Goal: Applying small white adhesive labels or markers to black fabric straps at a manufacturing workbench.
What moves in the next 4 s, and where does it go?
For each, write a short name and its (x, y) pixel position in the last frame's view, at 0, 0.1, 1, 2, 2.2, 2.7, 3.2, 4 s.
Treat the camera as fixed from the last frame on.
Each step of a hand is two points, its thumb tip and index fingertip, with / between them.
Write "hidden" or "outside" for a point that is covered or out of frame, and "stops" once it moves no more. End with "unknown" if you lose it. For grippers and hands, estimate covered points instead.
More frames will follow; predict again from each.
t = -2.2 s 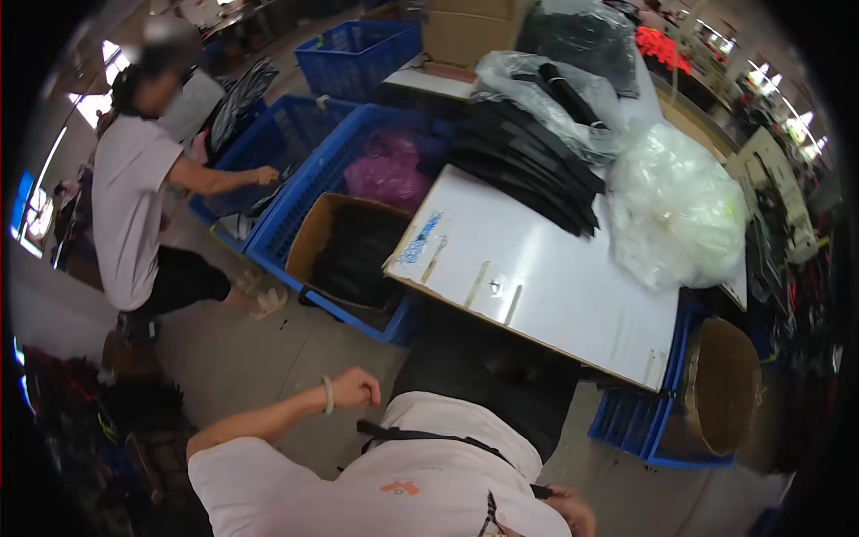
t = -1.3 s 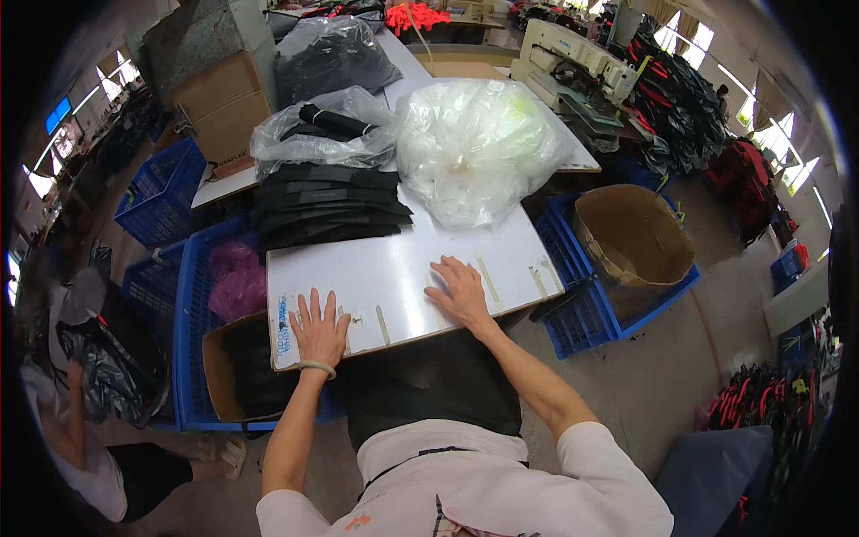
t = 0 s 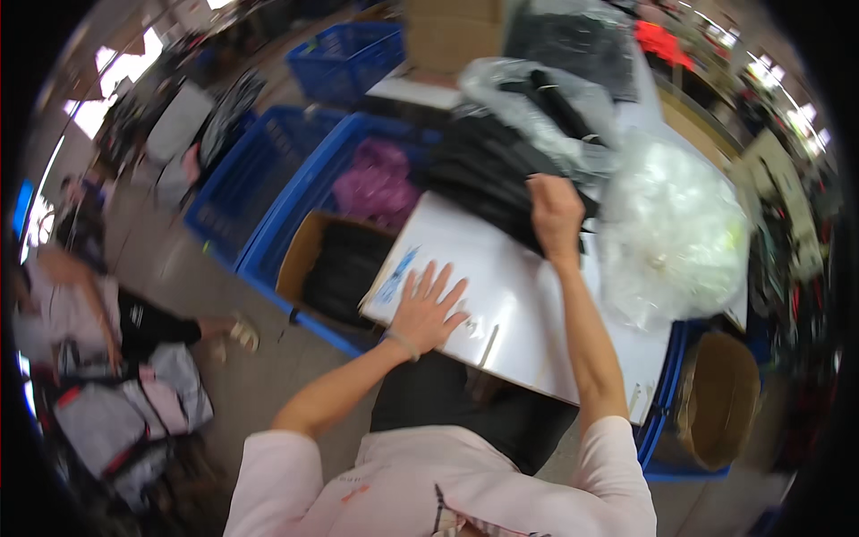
black fabric strap: (499, 215) (493, 208) (527, 313) (525, 315) (518, 319) (525, 313) (507, 326) (520, 320)
small white strip: hidden hidden hidden (579, 333) (574, 333) (574, 333) (666, 329) (546, 371)
left hand: (465, 317)/(465, 281) (470, 306)/(463, 270) (543, 294)/(543, 301) (531, 287)/(546, 296) (521, 300)/(541, 308) (540, 306)/(547, 325) (513, 288)/(521, 313) (524, 287)/(532, 319)
right hand: (534, 184)/(537, 183) (548, 204)/(546, 204) (529, 346)/(527, 351) (587, 349)/(597, 348) (541, 349)/(555, 340) (540, 364)/(546, 360) (612, 345)/(643, 340) (539, 367)/(551, 369)

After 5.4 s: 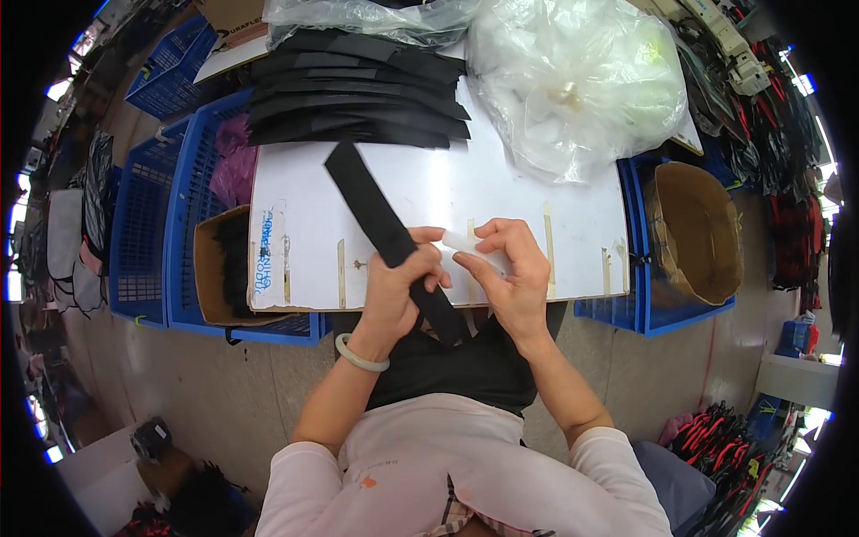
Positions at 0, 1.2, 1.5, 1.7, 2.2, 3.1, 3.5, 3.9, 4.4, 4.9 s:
black fabric strap: (399, 248) (365, 258) (370, 255) (362, 254) (352, 257) (337, 252) (338, 252) (328, 251) (323, 250) (328, 243)
small white strip: (470, 250) (437, 305) (442, 300) (426, 297) (423, 296) (405, 286) (395, 280) (374, 278) hidden hidden
left hand: (435, 251)/(438, 233) (312, 212)/(360, 229) (315, 210)/(365, 228) (295, 208)/(343, 222) (288, 216)/(333, 227) (291, 216)/(331, 223) (292, 213)/(325, 229) (290, 213)/(319, 227) (324, 247)/(351, 263) (307, 230)/(375, 210)
right hand: (464, 258)/(485, 244) (433, 307)/(454, 305) (425, 310)/(445, 298) (447, 320)/(457, 302) (427, 318)/(440, 290) (416, 306)/(424, 294) (401, 296)/(409, 289) (379, 322)/(378, 283) (394, 333)/(396, 304) (397, 320)/(392, 290)

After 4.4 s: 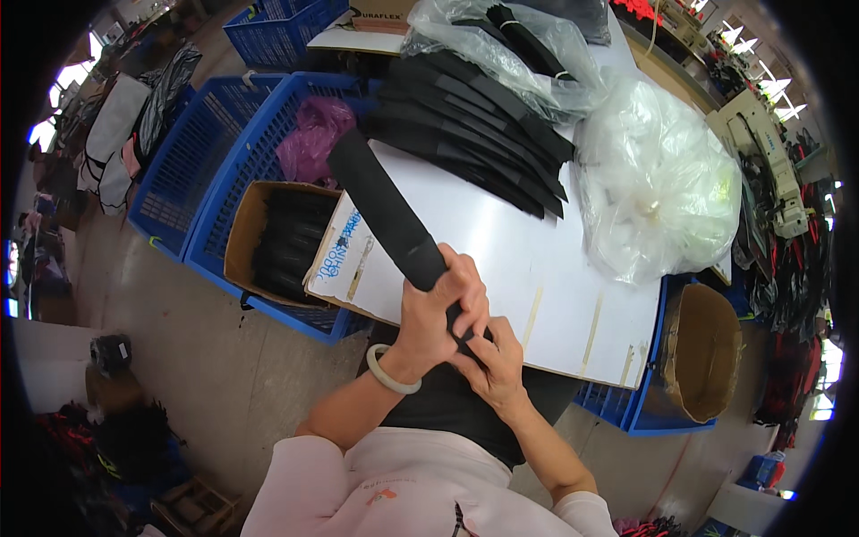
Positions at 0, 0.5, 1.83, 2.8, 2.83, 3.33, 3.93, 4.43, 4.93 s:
black fabric strap: (423, 264) (426, 260) (544, 330) (538, 339) stops
left hand: (454, 267)/(458, 289) (429, 243)/(486, 250) (522, 380)/(564, 350) (538, 371)/(569, 351) (540, 370)/(570, 351) (548, 373)/(569, 355) (550, 380)/(570, 361) (534, 370)/(569, 356) (533, 366)/(568, 354)
right hand: (445, 362)/(460, 337) (453, 351)/(463, 323) (570, 376)/(590, 348) (573, 375)/(587, 357) (575, 375)/(587, 357) (579, 374)/(589, 359) (580, 349)/(586, 336) (607, 359)/(615, 357) (611, 358)/(618, 362)

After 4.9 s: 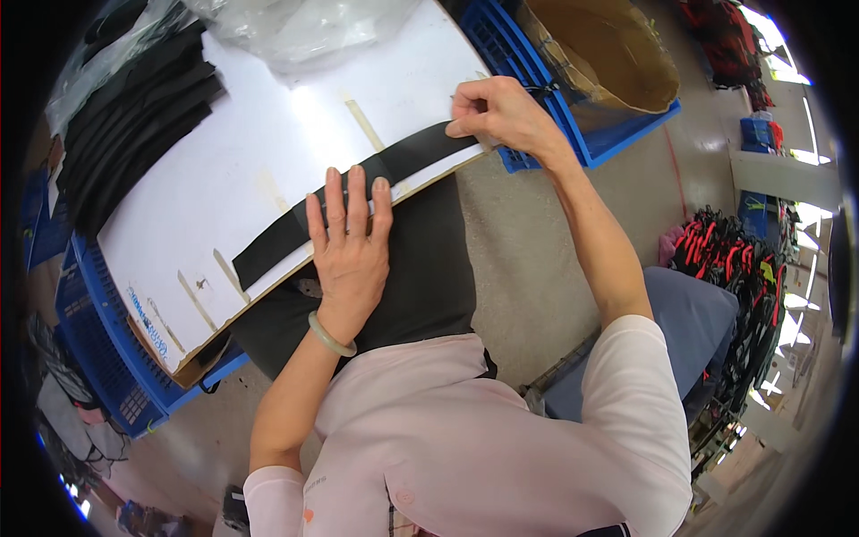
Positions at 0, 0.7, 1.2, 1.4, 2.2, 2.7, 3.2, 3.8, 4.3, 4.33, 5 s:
black fabric strap: (344, 195) (230, 204) (212, 199) stops
black fabric strap: hidden (137, 179) (122, 187) (161, 212) (227, 168) (221, 155) (229, 196) (188, 195) (179, 239) (178, 242) (205, 248)
small white strip: hidden hidden hidden hidden hidden hidden hidden (213, 143) (221, 218) (221, 217) (231, 261)
left hand: (368, 223)/(381, 180) (292, 224)/(266, 188) (221, 213)/(194, 186) (129, 215)/(142, 173) (195, 146)/(226, 144) (195, 137)/(230, 129) (185, 160)/(218, 185) (231, 161)/(228, 134) (215, 221)/(199, 214) (212, 219)/(195, 218) (119, 230)/(147, 229)
right hand: (454, 130)/(469, 126) (348, 97)/(347, 90) (165, 114)/(169, 105) (219, 178)/(229, 174) (299, 176)/(300, 158) (286, 197)/(294, 158) (324, 22)/(312, 19) (241, 166)/(239, 142) (230, 236)/(225, 207) (230, 228)/(228, 198) (254, 265)/(261, 249)

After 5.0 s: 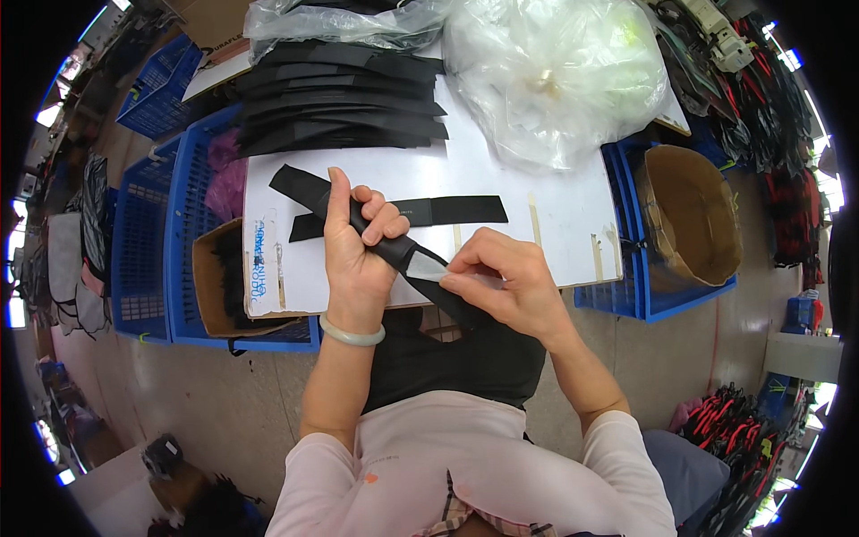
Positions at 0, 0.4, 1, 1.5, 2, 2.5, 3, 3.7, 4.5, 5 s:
black fabric strap: (383, 243) (370, 237) (362, 230) (336, 232) (317, 231) (431, 208) (506, 270) (513, 269) (502, 273) (490, 271)
small white strip: (434, 268) (443, 269) (417, 259) hidden hidden hidden hidden hidden hidden hidden
left hand: (326, 174)/(359, 195) (325, 182)/(363, 205) (325, 180)/(359, 209) (304, 187)/(343, 206) (327, 200)/(370, 232) (444, 272)/(450, 254) (493, 313)/(520, 265) (500, 297)/(525, 267) (514, 299)/(530, 268) (528, 293)/(538, 261)
right hand: (452, 282)/(465, 275) (446, 275)/(466, 272) (428, 269)/(439, 260) (411, 296)/(408, 264) (431, 306)/(427, 276) (519, 247)/(526, 237) (552, 291)/(557, 267) (552, 293)/(554, 274) (559, 291)/(561, 273) (432, 278)/(433, 263)

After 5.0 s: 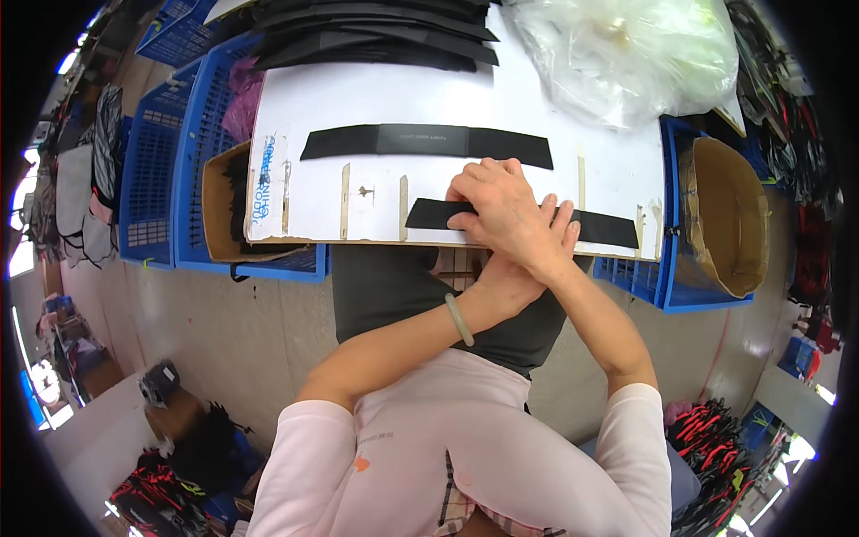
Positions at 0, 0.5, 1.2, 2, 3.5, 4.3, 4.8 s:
black fabric strap: (526, 222) (549, 226) (428, 139) (392, 149) stops
black fabric strap: hidden hidden (367, 59) (398, 86) (460, 130) (456, 131) (452, 171)
left hand: (559, 254)/(576, 222) (543, 261)/(565, 226) (428, 175)/(454, 148) (393, 64)/(421, 52) (427, 69)/(446, 36) (449, 57)/(460, 109) (446, 98)/(451, 142)
right hand: (457, 220)/(461, 202) (436, 222)/(445, 207) (587, 106)/(587, 99) (484, 111)/(483, 115) (508, 193)/(518, 175) (540, 165)/(548, 154) (578, 74)/(580, 74)

